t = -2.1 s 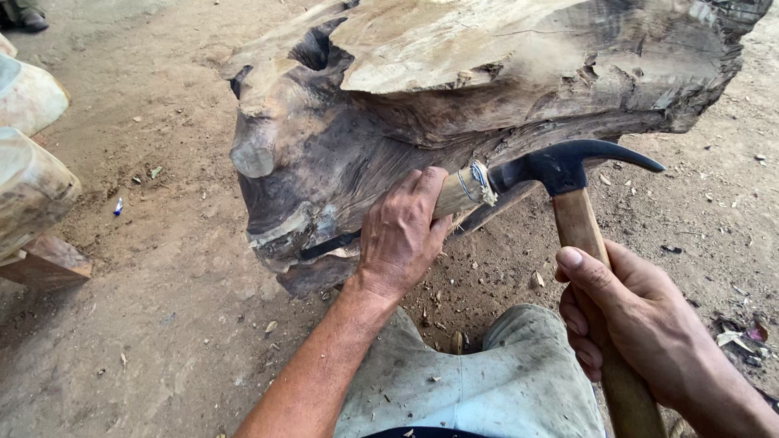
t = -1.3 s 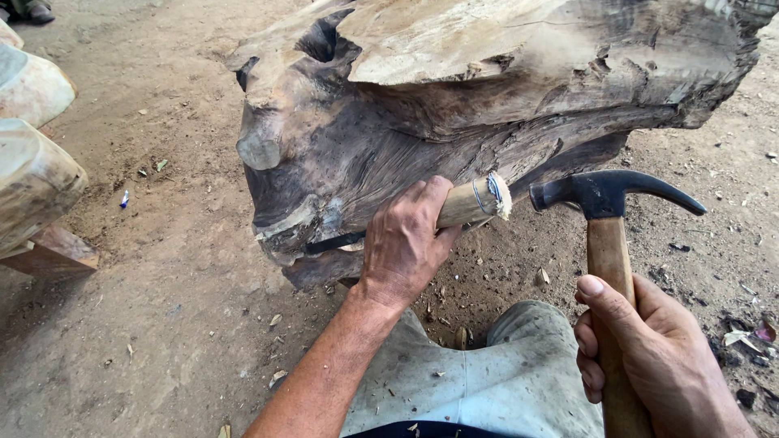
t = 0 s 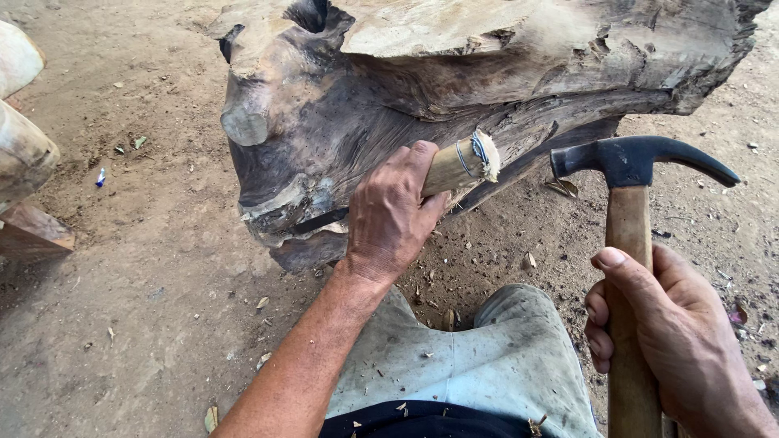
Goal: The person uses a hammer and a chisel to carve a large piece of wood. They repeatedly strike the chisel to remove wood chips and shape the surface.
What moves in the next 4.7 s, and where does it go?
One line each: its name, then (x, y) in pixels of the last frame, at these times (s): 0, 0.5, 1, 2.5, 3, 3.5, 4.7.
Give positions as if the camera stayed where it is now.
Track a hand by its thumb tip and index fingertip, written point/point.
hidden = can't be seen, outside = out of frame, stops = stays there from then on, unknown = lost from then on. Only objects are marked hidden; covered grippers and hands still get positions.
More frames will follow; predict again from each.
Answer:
claw hammer with wooden handle: (629, 237) (697, 211) (606, 203) (740, 200) (720, 224) (673, 199) (569, 263)
chisel with wire-wrapped wooden handle: (414, 183) (414, 181) (414, 179) (408, 190) (405, 188) (409, 235) (394, 214)
left hand: (452, 189)/(436, 153) (449, 191)/(432, 157) (444, 183)/(432, 152) (439, 197)/(429, 168) (434, 200)/(424, 169) (446, 220)/(437, 206) (440, 202)/(428, 174)
right hand: (611, 257)/(606, 265) (698, 225)/(674, 218) (610, 205)/(590, 216) outside/(743, 153) (708, 193)/(673, 210) (641, 200)/(647, 212) (535, 286)/(559, 306)

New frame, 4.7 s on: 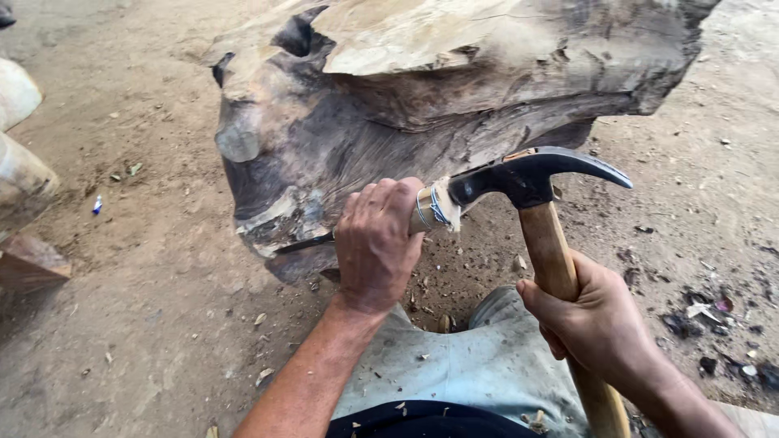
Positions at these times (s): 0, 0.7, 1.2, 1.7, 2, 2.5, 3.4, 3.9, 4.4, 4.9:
claw hammer with wooden handle: (551, 258) (640, 228) (721, 227) (688, 306) (699, 326) (706, 321) (748, 352) (733, 365) (704, 343) (727, 342)
chisel with wire-wrapped wooden handle: (383, 221) (391, 231) (385, 224) (391, 224) (396, 224) (404, 219) (395, 251) (397, 243) (399, 224) (402, 255)
left hand: (427, 208)/(412, 181) (428, 215)/(411, 205) (422, 214)/(405, 196) (430, 216)/(415, 199) (430, 220)/(422, 190) (417, 203)/(427, 193) (417, 236)/(416, 235) (437, 240)/(432, 220) (426, 214)/(425, 197) (437, 241)/(432, 235)
right hand: (521, 283)/(545, 300) (585, 254)/(604, 267) (647, 242)/(658, 245) (686, 303)/(662, 309) (726, 312)/(688, 315) (719, 266)/(678, 273) (742, 298)/(727, 319) (708, 355)/(693, 357) (687, 322)/(682, 330) (692, 321)/(689, 331)

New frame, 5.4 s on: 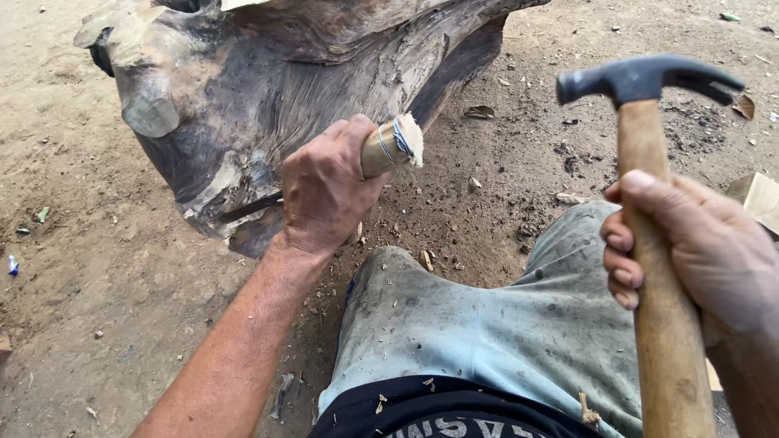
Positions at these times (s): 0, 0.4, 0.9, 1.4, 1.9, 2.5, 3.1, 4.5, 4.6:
claw hammer with wooden handle: (646, 183) (725, 166) (687, 157) (693, 121) (593, 140) (476, 206) (574, 129) (676, 90) (549, 116)
chisel with wire-wrapped wooden handle: (346, 167) (341, 160) (336, 159) (336, 145) (332, 145) (267, 210) (308, 152) (296, 136) (294, 134)
left hand: (382, 140)/(368, 133) (380, 137)/(360, 124) (379, 146)/(359, 121) (377, 124)/(352, 114) (374, 124)/(348, 115) (317, 183)/(295, 164) (365, 133)/(337, 109) (338, 128)/(305, 115) (329, 127)/(298, 115)
right hand: (638, 178)/(623, 191) (765, 131)/(721, 156) (707, 99)/(655, 107) (703, 37)/(660, 39) (594, 102)/(558, 136) (464, 224)/(472, 242) (546, 144)/(549, 166) (622, 5)/(578, 23) (466, 157)/(460, 177)

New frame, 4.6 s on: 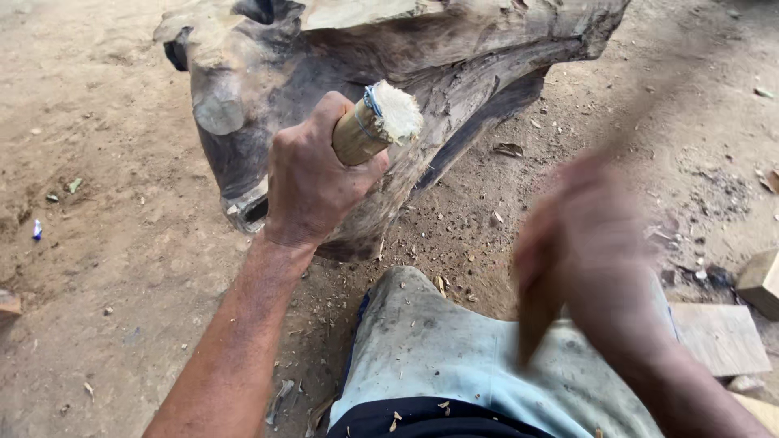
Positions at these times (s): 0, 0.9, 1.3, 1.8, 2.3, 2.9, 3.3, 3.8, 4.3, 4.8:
claw hammer with wooden handle: (596, 170) (694, 103) (699, 113) (712, 151) (707, 128) (651, 177) (661, 214) (738, 192) (565, 196) (623, 171)
chisel with wire-wrapped wooden handle: (338, 148) (303, 166) (301, 158) (294, 151) (308, 149) (382, 214) (380, 199) (375, 174) (376, 168) (371, 160)
left hand: (372, 146)/(346, 131) (363, 143)/(330, 131) (373, 133)/(329, 115) (360, 132)/(315, 112) (359, 128)/(324, 113) (424, 199)/(408, 183) (419, 202)/(404, 162) (419, 173)/(401, 138) (415, 149)/(397, 130) (400, 136)/(389, 129)
right hand: (508, 197)/(498, 214) (660, 115)/(624, 155) (697, 98)/(647, 145) (735, 68)/(675, 139) (701, 75)/(631, 118) (624, 181)/(617, 209) (641, 222)/(625, 248) (725, 198)/(689, 224) (563, 203)/(557, 225) (626, 149)/(598, 172)

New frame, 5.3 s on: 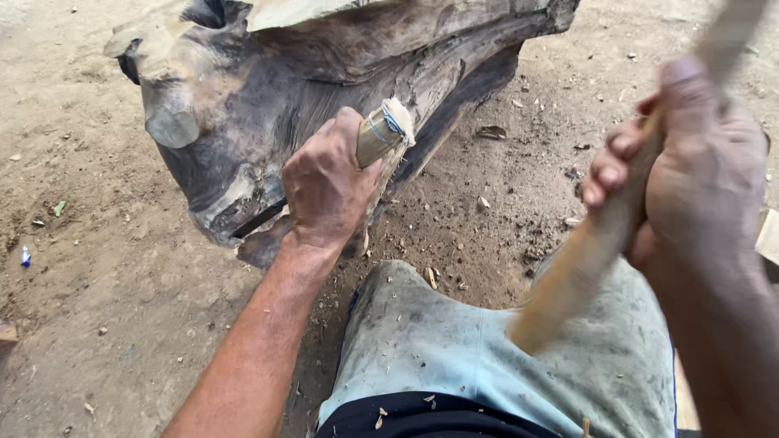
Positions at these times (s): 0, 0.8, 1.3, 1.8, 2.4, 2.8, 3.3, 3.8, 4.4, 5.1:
claw hammer with wooden handle: (676, 116) (673, 161) (746, 166) (719, 125) (570, 212) (504, 221) (503, 219) (595, 181) (476, 215) (503, 215)
chisel with wire-wrapped wooden handle: (343, 161) (355, 220) (341, 230) (345, 235) (345, 227) (347, 223) (350, 217) (342, 234) (356, 247) (334, 215)
left hand: (380, 139)/(357, 129) (409, 212)/(383, 187) (394, 218)/(369, 202) (393, 219)/(372, 211) (393, 210)/(372, 198) (386, 219)/(374, 199) (399, 217)/(375, 196) (375, 221)/(357, 221) (403, 240)/(375, 235) (370, 203)/(353, 197)
right hand: (673, 64)/(634, 105) (640, 168)/(631, 193) (691, 177)/(663, 216) (614, 130)/(628, 143) (488, 214)/(490, 239) (488, 222)/(491, 252) (466, 221)/(484, 246) (529, 190)/(530, 214) (458, 233)/(462, 245) (477, 209)/(485, 236)

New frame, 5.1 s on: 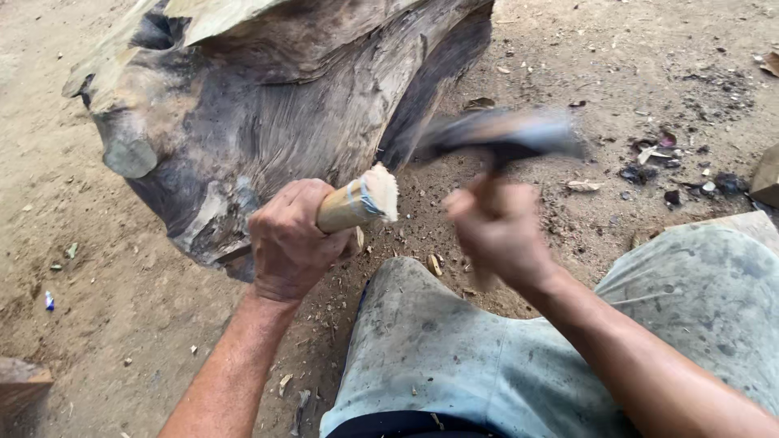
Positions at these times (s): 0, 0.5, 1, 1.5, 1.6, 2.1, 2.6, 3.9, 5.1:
claw hammer with wooden handle: (491, 192) (478, 206) (533, 142) (602, 114) (618, 133) (647, 219) (642, 158) (633, 62) (599, 79)
chisel with wire-wrapped wooden handle: (316, 219) (266, 256) (203, 306) (203, 296) (252, 276) (344, 112) (316, 112) (325, 117) (344, 142)
left hand: (352, 201)/(333, 198) (309, 228)/(290, 224) (228, 257)/(188, 272) (230, 271)/(191, 274) (284, 261)/(252, 254) (392, 90)/(367, 58) (360, 75)/(332, 68) (368, 90)/(343, 76) (387, 112)/(359, 117)
right hand: (463, 190)/(475, 217) (452, 219)/(465, 226) (483, 153)/(489, 178) (572, 113)/(586, 98) (596, 127)/(601, 119) (631, 209)/(626, 209) (629, 155)/(610, 167) (632, 30)/(595, 68) (547, 124)/(562, 130)

